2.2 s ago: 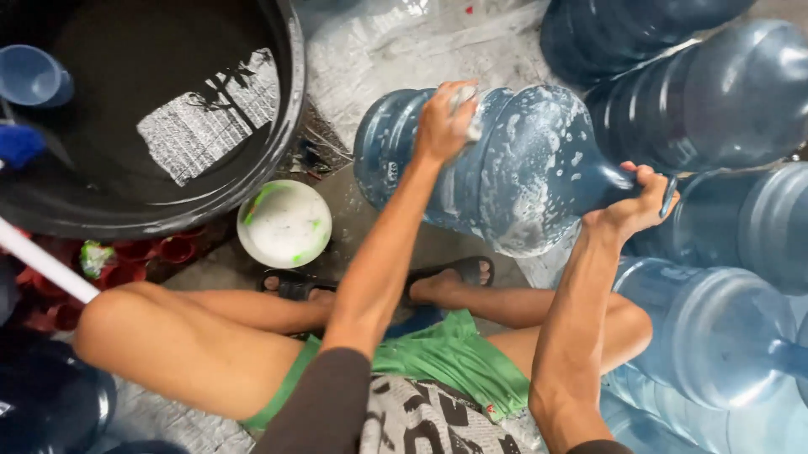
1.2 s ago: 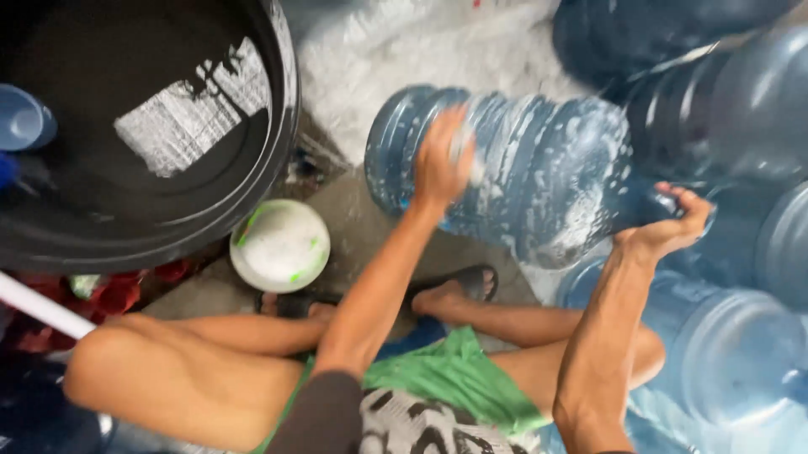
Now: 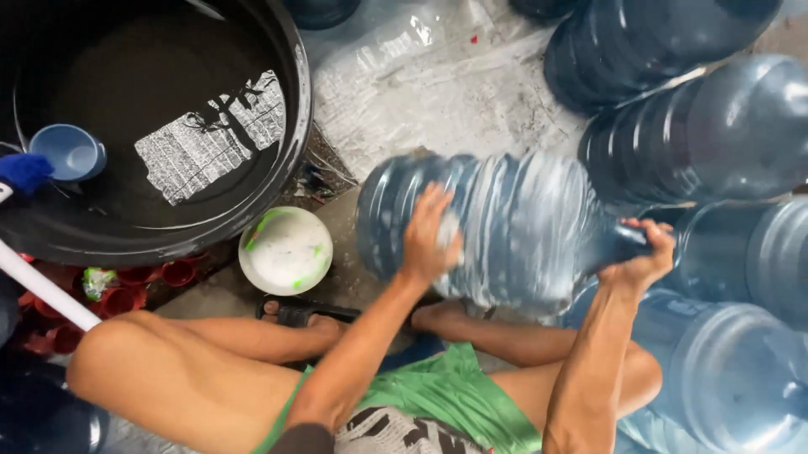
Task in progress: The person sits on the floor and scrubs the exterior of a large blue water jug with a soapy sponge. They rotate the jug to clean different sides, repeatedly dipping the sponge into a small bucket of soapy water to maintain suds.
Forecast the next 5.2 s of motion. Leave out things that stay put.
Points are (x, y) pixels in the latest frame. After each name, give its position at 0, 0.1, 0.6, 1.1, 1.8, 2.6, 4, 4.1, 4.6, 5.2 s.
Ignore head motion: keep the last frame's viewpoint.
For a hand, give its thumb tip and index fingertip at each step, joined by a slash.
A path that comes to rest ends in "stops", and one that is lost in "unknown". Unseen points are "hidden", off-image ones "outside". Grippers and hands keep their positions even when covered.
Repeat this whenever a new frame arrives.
large soapy blue water jug: (492, 231) (491, 241) (489, 248) (486, 240) (504, 249) (511, 245) (523, 225) (524, 223) (498, 241) (498, 229)
soapy white sponge: (447, 231) (457, 173) (461, 174) (409, 233) (471, 177) (493, 199) (437, 248) (438, 267) (408, 198) (424, 181)
left hand: (456, 221)/(450, 193) (460, 175)/(455, 166) (460, 175)/(458, 165) (414, 224)/(413, 201) (473, 185)/(472, 179) (494, 211)/(491, 186) (441, 232)/(427, 204) (440, 255)/(422, 224) (415, 198)/(409, 174) (429, 190)/(420, 165)
right hand: (654, 230)/(657, 233) (652, 238)/(660, 237) (651, 254)/(660, 247) (635, 256)/(651, 228) (662, 235)/(675, 238) (661, 244)/(677, 246) (669, 207)/(673, 217) (670, 210)/(673, 216) (655, 219)/(658, 220) (641, 222)/(642, 234)

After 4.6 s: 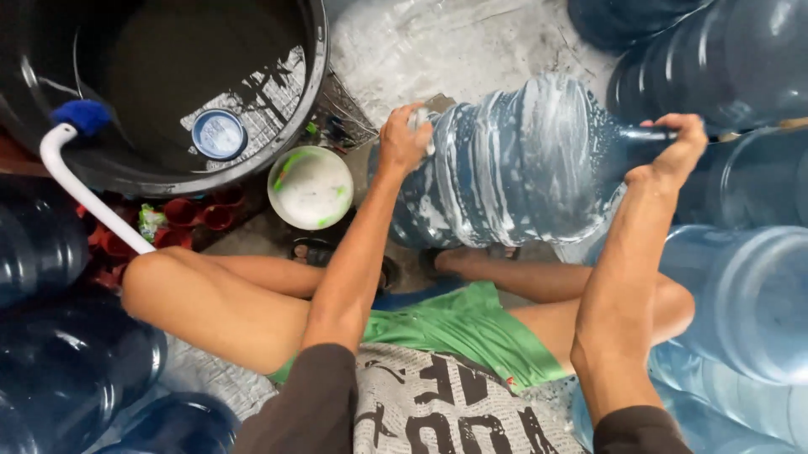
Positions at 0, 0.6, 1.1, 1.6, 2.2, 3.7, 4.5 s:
large soapy blue water jug: (511, 164) (513, 158) (512, 153) (495, 165) (505, 158) (505, 146) (490, 124)
soapy white sponge: (420, 126) (435, 110) (425, 189) (449, 125) (438, 163) (431, 209) (435, 155)
left hand: (426, 123)/(420, 103) (441, 118)/(431, 94) (434, 186)/(419, 148) (452, 145)/(451, 107) (443, 164)/(440, 122) (435, 203)/(421, 163) (436, 142)/(432, 125)
right hand: (675, 120)/(679, 122) (663, 132)/(665, 146) (673, 145)/(667, 148) (628, 175)/(620, 181) (607, 178)/(596, 186) (455, 132)/(464, 109) (455, 139)/(461, 119)

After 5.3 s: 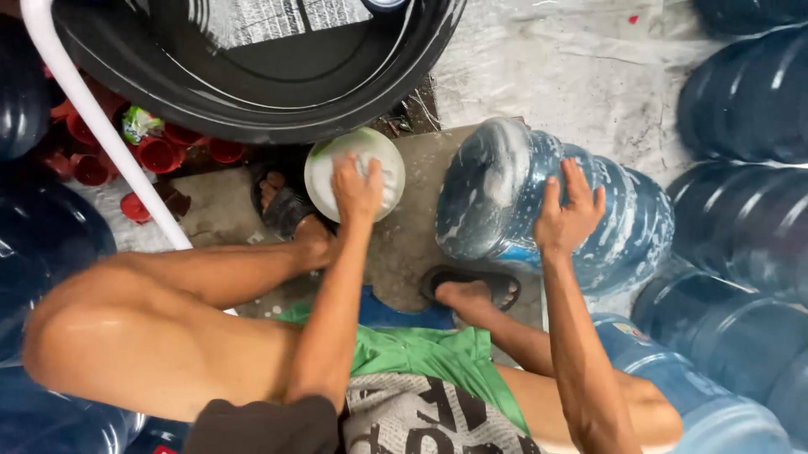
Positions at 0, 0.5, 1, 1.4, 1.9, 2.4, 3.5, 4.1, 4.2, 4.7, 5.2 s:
large soapy blue water jug: (555, 208) (561, 207) (580, 201) (583, 202) (587, 212) (588, 198) (589, 237) (573, 245) (574, 240) (554, 254) (585, 219)
soapy white sponge: (364, 170) (407, 191) (508, 205) (531, 187) (540, 122) (517, 189) (534, 156) (471, 150) (497, 148) (481, 161) (512, 253)
left hand: (384, 162)/(376, 162) (421, 179)/(415, 160) (521, 206)/(518, 171) (533, 190)/(544, 165) (541, 138)/(539, 118) (523, 198)/(529, 158) (534, 165)/(543, 146) (472, 136)/(475, 142) (500, 135)/(501, 142) (500, 146)/(495, 152) (521, 247)/(545, 218)
right hand: (551, 180)/(563, 162) (560, 167)/(568, 152) (561, 140)/(567, 126) (575, 148)/(567, 129) (568, 175)/(562, 150) (581, 141)/(567, 127) (540, 234)/(553, 208) (520, 261)/(537, 239) (518, 261)/(533, 240) (563, 310)/(528, 287) (589, 237)/(616, 238)

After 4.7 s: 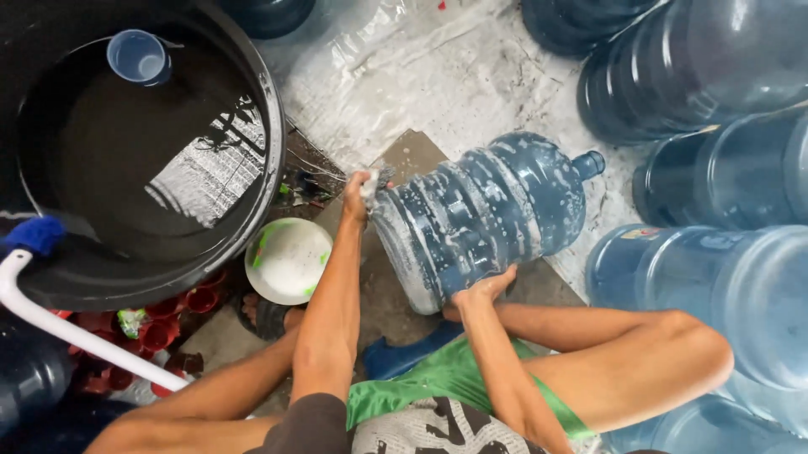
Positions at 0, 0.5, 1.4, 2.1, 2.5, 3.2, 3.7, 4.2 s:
large soapy blue water jug: (482, 217) (470, 176) (479, 197) (475, 197) (482, 200) (467, 181) (477, 193) (477, 199)
soapy white sponge: (374, 187) (427, 241) (376, 189) (415, 258) (372, 182) (395, 215) (386, 211) (408, 244)
left hand: (376, 168)/(381, 173) (433, 232)/(428, 198) (380, 190)/(370, 179) (405, 235)/(381, 219) (372, 158)/(374, 157) (403, 210)/(383, 181) (394, 201)/(379, 177) (406, 221)/(396, 194)
right hand: (515, 258)/(488, 257) (492, 186)/(514, 172) (452, 211)/(454, 192) (449, 201)/(451, 183) (510, 234)/(510, 226) (463, 207)/(482, 186) (439, 205)/(438, 177) (442, 215)/(441, 186)

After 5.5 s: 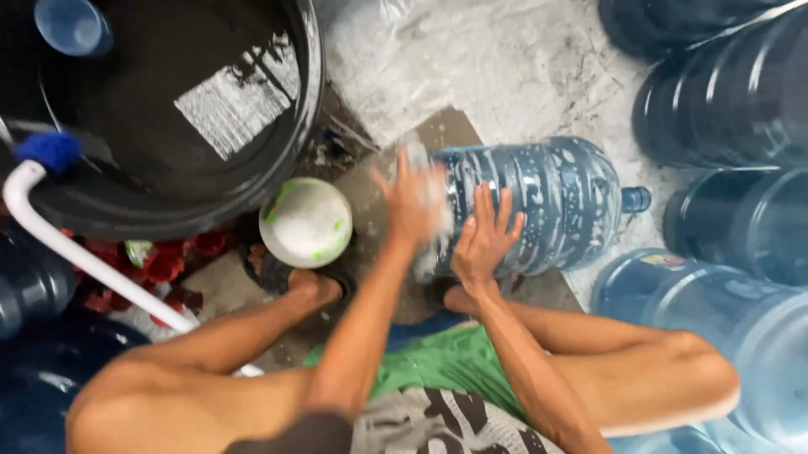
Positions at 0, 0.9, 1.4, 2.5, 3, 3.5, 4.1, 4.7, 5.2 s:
large soapy blue water jug: (524, 208) (509, 205) (519, 201) (490, 214) (451, 213) (463, 203) (473, 209) (483, 213) (480, 219)
soapy white sponge: (433, 195) (326, 207) (316, 210) stops
dark scrubbing pad: hidden hidden hidden (386, 173) (384, 187) (395, 229) (390, 167) (409, 232) (388, 153)
left hand: (439, 199)/(440, 177) (320, 206)/(323, 209) (320, 231)/(290, 211) (388, 197)/(383, 176) (392, 192)/(386, 180) (394, 223)/(382, 197) (409, 201)/(389, 169) (420, 217)/(393, 178) (413, 182)/(398, 142)
right hand: (473, 217)/(479, 187) (467, 186)/(468, 162) (469, 175)/(469, 153) (455, 212)/(450, 187) (452, 216)/(447, 188) (454, 197)/(448, 172) (454, 205)/(450, 181) (448, 218)/(447, 191) (443, 241)/(448, 210)

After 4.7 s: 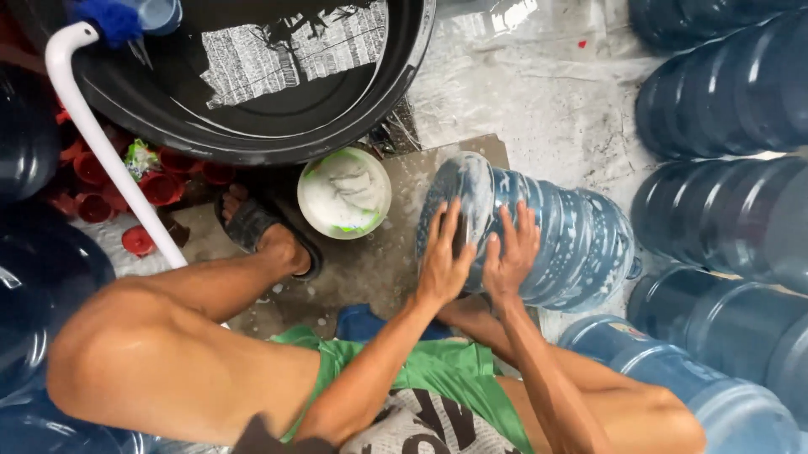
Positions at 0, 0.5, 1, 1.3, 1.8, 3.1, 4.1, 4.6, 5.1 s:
large soapy blue water jug: (528, 237) (525, 242) (553, 250) (566, 254) (567, 255) (572, 216) (564, 229) (565, 239) (556, 257)
dark scrubbing pad: (458, 233) (458, 155) (492, 143) (507, 154) (505, 149) (494, 152) (488, 157) (483, 215) (486, 167)
left hand: (475, 222)/(461, 179) (472, 189)/(468, 148) (501, 174)/(499, 139) (510, 180)/(511, 145) (503, 177)/(505, 141) (493, 175)/(498, 138) (499, 182)/(490, 132) (505, 217)/(499, 166) (506, 205)/(487, 141)
right hand: (492, 233)/(501, 208) (482, 252)/(496, 225) (485, 242)/(508, 215) (498, 239)/(505, 219) (510, 248)/(518, 217) (538, 169)/(537, 142) (520, 205)/(523, 177) (510, 227)/(520, 199) (617, 263)/(629, 262)

